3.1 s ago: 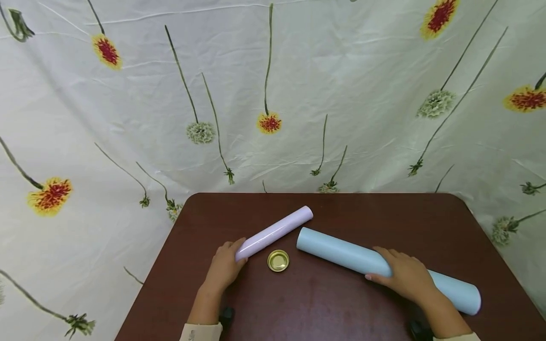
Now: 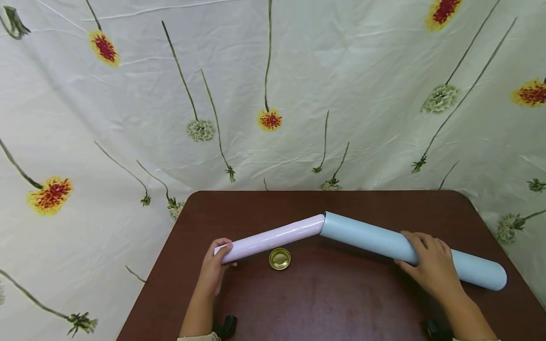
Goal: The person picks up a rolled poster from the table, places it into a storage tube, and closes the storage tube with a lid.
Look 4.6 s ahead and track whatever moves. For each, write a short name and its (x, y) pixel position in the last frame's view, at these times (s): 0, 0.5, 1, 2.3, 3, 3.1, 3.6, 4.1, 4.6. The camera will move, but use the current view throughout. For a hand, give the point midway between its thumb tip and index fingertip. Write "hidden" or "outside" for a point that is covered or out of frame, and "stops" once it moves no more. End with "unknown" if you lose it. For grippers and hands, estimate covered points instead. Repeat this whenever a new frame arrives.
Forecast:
light blue storage tube: (410, 249) (410, 252) (406, 253) (401, 255) (399, 255) (398, 255) (397, 255) stops
left hand: (222, 242) (219, 238) (213, 235) (214, 230) (215, 231) (215, 231) (216, 232) stops
right hand: (388, 247) (386, 250) (383, 251) (379, 254) (377, 254) (376, 254) (375, 255) stops

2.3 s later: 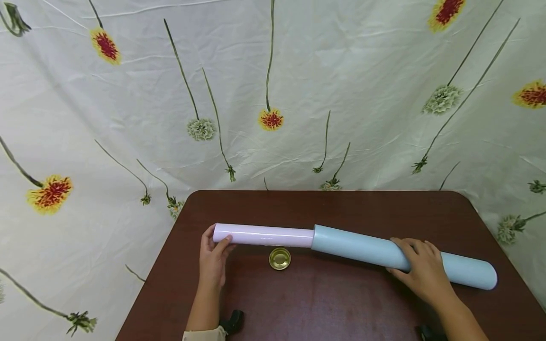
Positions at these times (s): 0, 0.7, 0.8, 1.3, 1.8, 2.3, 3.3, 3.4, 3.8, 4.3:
light blue storage tube: (401, 256) (399, 256) (399, 256) (397, 255) (395, 256) (394, 256) (391, 256) stops

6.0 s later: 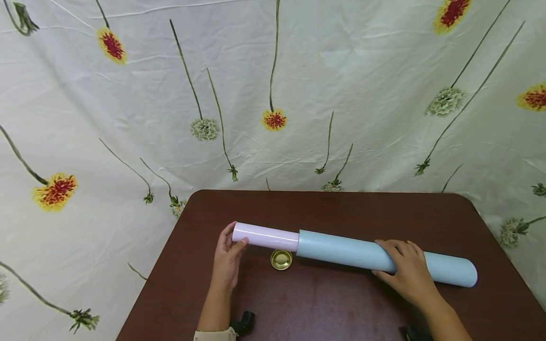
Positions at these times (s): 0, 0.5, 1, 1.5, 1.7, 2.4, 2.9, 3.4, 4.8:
left hand: (232, 230) (233, 231) (234, 232) (236, 232) (236, 232) (239, 232) (242, 234) (244, 234) (250, 238)

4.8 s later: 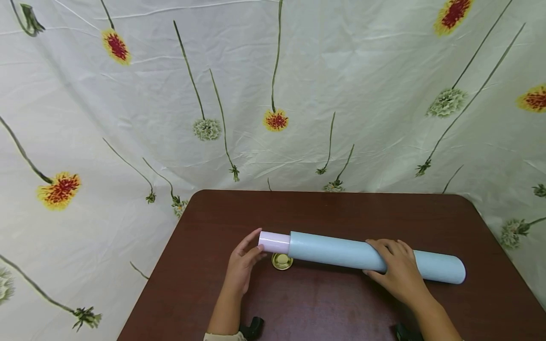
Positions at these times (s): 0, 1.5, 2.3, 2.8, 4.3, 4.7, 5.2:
light blue storage tube: hidden (373, 257) (372, 257) (370, 259) (378, 258) (381, 258) (384, 259)
left hand: (252, 237) (262, 241) (268, 245) (271, 247) (273, 252) (271, 258) (274, 260)

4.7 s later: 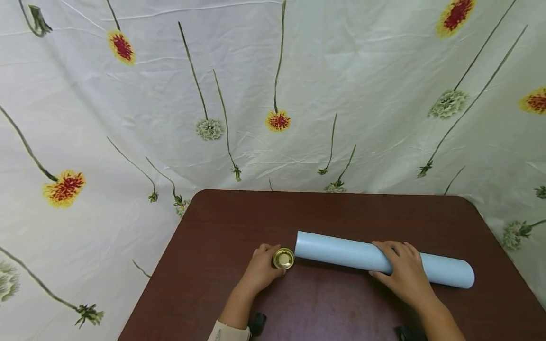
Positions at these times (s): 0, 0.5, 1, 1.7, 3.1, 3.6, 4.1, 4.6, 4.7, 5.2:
light blue storage tube: (382, 259) (385, 259) (385, 259) (381, 258) (369, 258) (363, 259) (359, 260) (358, 260) stops
round gold lid: (284, 259) (284, 259) (282, 258) (280, 251) (283, 246) hidden hidden hidden hidden hidden
left hand: (273, 257) (276, 260) (274, 258) (271, 251) (274, 246) (275, 235) (279, 242) (276, 241) (276, 240) (272, 239)
right hand: (360, 258) (363, 259) (363, 258) (359, 257) (350, 258) (344, 259) (340, 260) unknown

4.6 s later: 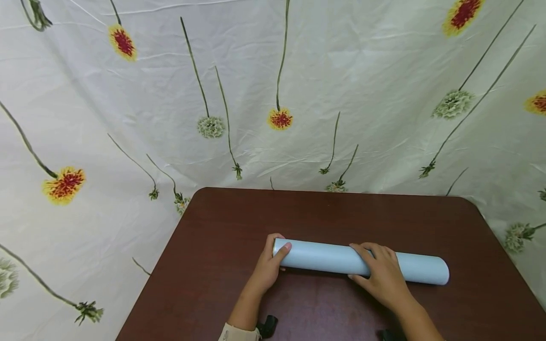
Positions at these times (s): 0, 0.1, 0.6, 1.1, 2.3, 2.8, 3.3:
light blue storage tube: (359, 260) (359, 261) (356, 258) (339, 251) (328, 246) stops
left hand: (277, 240) (276, 240) (272, 238) (256, 234) (249, 236) stops

